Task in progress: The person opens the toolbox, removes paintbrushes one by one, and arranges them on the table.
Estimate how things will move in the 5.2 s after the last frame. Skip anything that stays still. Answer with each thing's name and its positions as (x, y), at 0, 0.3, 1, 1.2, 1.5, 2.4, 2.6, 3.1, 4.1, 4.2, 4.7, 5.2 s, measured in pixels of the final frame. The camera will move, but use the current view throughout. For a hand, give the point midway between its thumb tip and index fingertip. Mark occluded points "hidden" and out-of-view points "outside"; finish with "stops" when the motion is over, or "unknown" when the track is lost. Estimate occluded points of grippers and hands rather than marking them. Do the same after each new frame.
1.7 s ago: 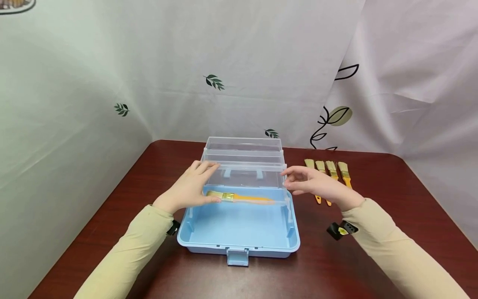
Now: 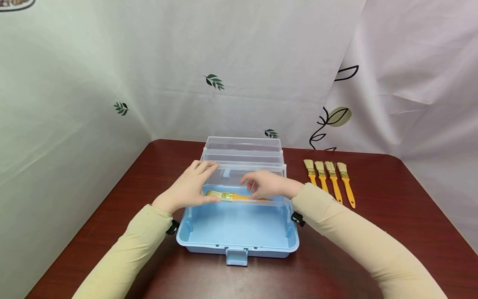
yellow-handled paintbrush: (239, 197) (239, 197) (239, 197) (239, 196) (239, 197) (240, 196) (240, 197) (241, 194) (245, 187) (247, 188) (253, 188) (261, 193)
right hand: (241, 194) (239, 194) (237, 196) (237, 196) (237, 197) (239, 197) (238, 198) (237, 195) (242, 189) (243, 189) (250, 189) (258, 195)

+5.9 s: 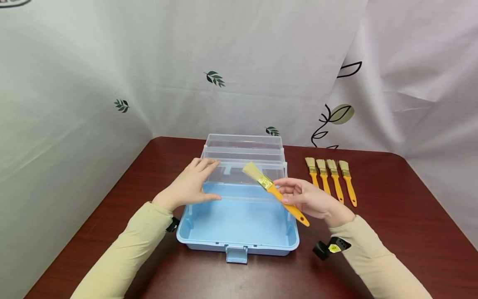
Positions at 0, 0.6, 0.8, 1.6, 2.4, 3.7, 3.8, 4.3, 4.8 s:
yellow-handled paintbrush: (275, 192) (286, 190) (289, 190) (305, 187) (338, 178) (365, 181) (361, 182) (361, 184) hidden
right hand: (274, 195) (284, 192) (288, 192) (306, 188) (341, 176) (363, 177) (363, 177) (363, 181) (361, 183)

